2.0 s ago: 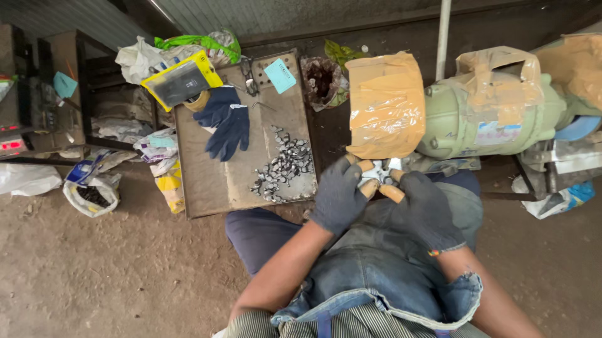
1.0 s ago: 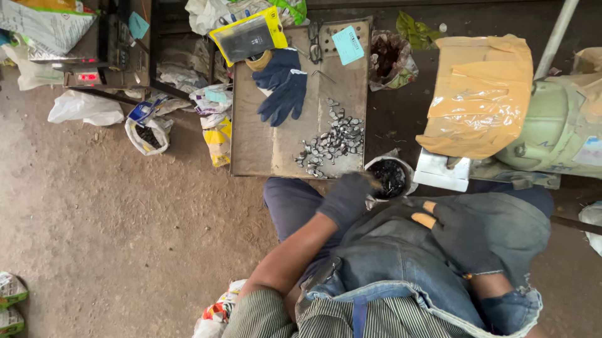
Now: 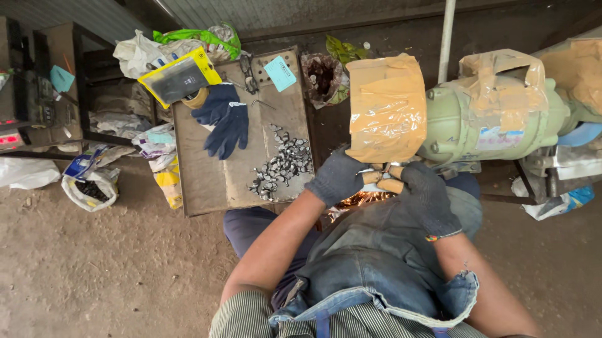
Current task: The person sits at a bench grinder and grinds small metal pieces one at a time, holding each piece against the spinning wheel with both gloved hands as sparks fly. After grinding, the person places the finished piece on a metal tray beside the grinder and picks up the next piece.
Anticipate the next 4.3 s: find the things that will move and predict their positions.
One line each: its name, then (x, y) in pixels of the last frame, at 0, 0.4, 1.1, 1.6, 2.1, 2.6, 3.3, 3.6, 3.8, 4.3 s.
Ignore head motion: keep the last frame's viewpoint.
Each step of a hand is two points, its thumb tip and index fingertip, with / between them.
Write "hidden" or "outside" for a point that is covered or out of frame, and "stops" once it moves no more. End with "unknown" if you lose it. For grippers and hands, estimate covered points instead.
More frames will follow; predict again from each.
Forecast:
small metal piece: (386, 175) (389, 189) hidden hidden hidden hidden hidden hidden hidden hidden
small metal piece: hidden hidden (347, 210) (386, 178) (386, 181) (385, 176) hidden hidden hidden hidden
small metal piece: hidden hidden hidden hidden hidden hidden hidden hidden (364, 202) (386, 174)
left hand: (377, 177)/(375, 166) (375, 198)/(376, 186) (342, 217)/(344, 209) (376, 181)/(369, 164) (377, 183)/(378, 163) (378, 181)/(376, 171) (278, 187)/(278, 177) (282, 185)/(281, 174) (355, 201)/(355, 189) (376, 178)/(377, 165)
right hand: (384, 184)/(389, 169) (387, 201)/(396, 187) (371, 230)/(369, 215) (384, 189)/(395, 177) (386, 189)/(393, 175) (387, 184)/(389, 167) (373, 217)/(377, 205) (367, 222)/(370, 206) (369, 227)/(366, 211) (384, 184)/(388, 168)

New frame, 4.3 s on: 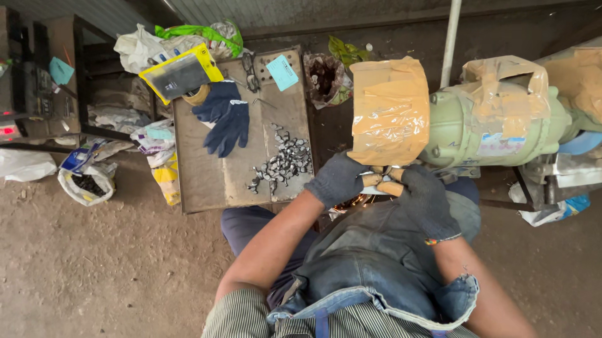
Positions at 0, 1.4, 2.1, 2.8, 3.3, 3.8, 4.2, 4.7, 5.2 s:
small metal piece: hidden (384, 190) (384, 176) hidden hidden hidden hidden hidden hidden
small metal piece: hidden hidden hidden hidden (254, 188) (254, 188) (254, 188) (254, 188) (301, 185)
left hand: (376, 180)/(378, 168) (374, 204)/(372, 183) (379, 186)/(379, 175) (274, 179)/(271, 167) (373, 188)/(371, 169) (375, 190)/(369, 169) (379, 182)/(380, 169) (378, 198)/(380, 186) (260, 176)/(254, 162)
right hand: (384, 187)/(388, 171) (385, 199)/(390, 183) (387, 185)/(394, 171) (370, 221)/(374, 208) (391, 196)/(401, 177) (390, 192)/(394, 183) (386, 191)/(392, 176) (388, 199)/(397, 186) (369, 223)/(374, 208)

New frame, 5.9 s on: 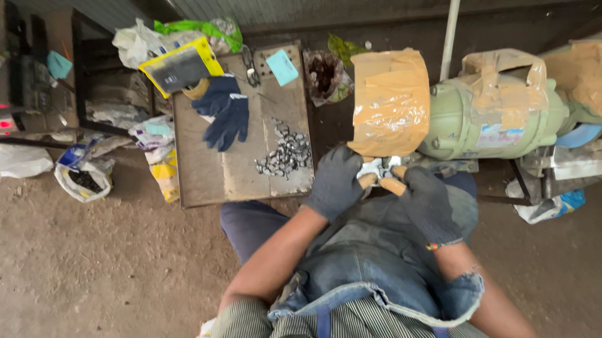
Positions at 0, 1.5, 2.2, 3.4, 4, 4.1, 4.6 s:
small metal piece: hidden (269, 173) (385, 173) hidden hidden hidden hidden
small metal piece: hidden hidden hidden (274, 175) (381, 174) stops
left hand: (372, 179)/(368, 159) (274, 173)/(267, 161) (377, 174)/(375, 159) (277, 168)/(274, 156) (370, 179)/(367, 167) (366, 181)/(365, 170) (373, 176)/(370, 154)
right hand: (385, 184)/(395, 170) (362, 217)/(367, 203) (384, 183)/(392, 170) (364, 217)/(369, 206) (382, 193)/(392, 177) (381, 193)/(394, 173) (382, 186)/(392, 175)

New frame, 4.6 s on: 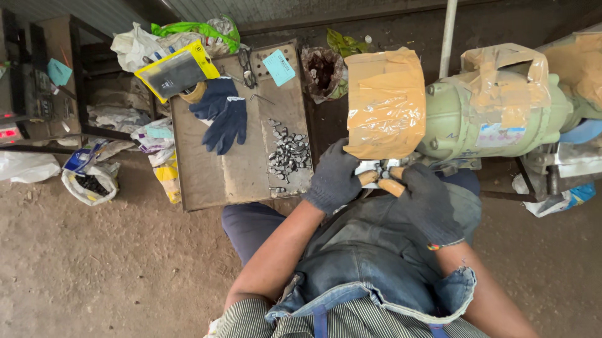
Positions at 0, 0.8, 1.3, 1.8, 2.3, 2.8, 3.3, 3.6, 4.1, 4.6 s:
small metal piece: (385, 174) (385, 198) hidden hidden hidden hidden hidden hidden hidden hidden
small metal piece: (277, 190) (277, 190) (284, 184) (386, 176) (383, 171) (366, 207) hidden hidden hidden hidden
small metal piece: hidden hidden hidden hidden hidden hidden hidden (391, 202) (387, 171) (383, 171)
left hand: (373, 175)/(369, 153) (369, 204)/(372, 193) (292, 186)/(286, 170) (374, 178)/(363, 158) (375, 175)/(376, 164) (362, 214)/(363, 205) (310, 178)/(308, 163) (377, 213)/(390, 204) (378, 172)/(376, 152) (370, 180)/(374, 168)
right hand: (383, 185)/(392, 173) (385, 208)/(393, 193) (364, 218)/(368, 203) (385, 183)/(394, 166) (384, 180)/(386, 162) (377, 214)/(381, 200) (365, 214)/(370, 202) (378, 202)/(376, 188) (384, 180)/(392, 165) (385, 182)/(392, 166)

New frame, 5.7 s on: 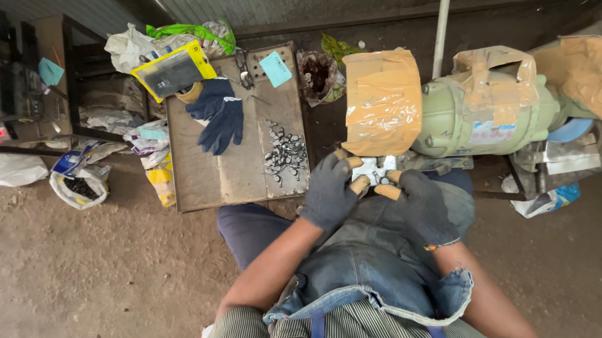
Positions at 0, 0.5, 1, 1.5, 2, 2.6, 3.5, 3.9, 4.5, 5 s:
small metal piece: hidden hidden hidden hidden (360, 208) (375, 191) (379, 172) hidden hidden hidden
small metal piece: hidden hidden hidden hidden hidden hidden hidden hidden (370, 207) (380, 172)
left hand: (366, 181)/(357, 165) (369, 175)/(369, 165) (347, 208)/(348, 198) (281, 181)/(286, 172) (340, 205)/(344, 195) (364, 177)/(367, 171) (369, 182)/(368, 171) (290, 175)/(275, 163) (360, 204)/(360, 182) (371, 174)/(371, 163)
right hand: (380, 191)/(389, 175) (376, 181)/(382, 164) (370, 215)/(374, 200) (362, 214)/(366, 201) (361, 220)/(360, 196) (381, 203)/(381, 182) (379, 185)/(389, 172) (362, 216)/(367, 203) (367, 219)/(367, 198) (378, 183)/(380, 166)

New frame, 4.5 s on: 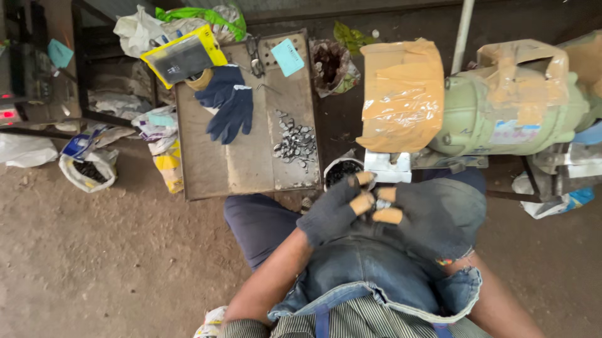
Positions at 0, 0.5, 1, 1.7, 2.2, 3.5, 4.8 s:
small metal piece: (380, 203) (392, 168) (386, 202) hidden hidden hidden hidden
small metal piece: hidden hidden hidden (303, 172) (394, 171) hidden hidden
left hand: (370, 200)/(370, 177) (381, 170)/(382, 158) (368, 209)/(373, 196) (311, 179)/(309, 162) (378, 176)/(370, 155) (315, 163)/(325, 146) (375, 173)/(378, 164)
right hand: (376, 216)/(377, 194) (389, 179)/(392, 162) (384, 210)/(389, 195) (368, 212)/(375, 198) (392, 183)/(403, 165) (372, 210)/(376, 197) (389, 175)/(399, 161)

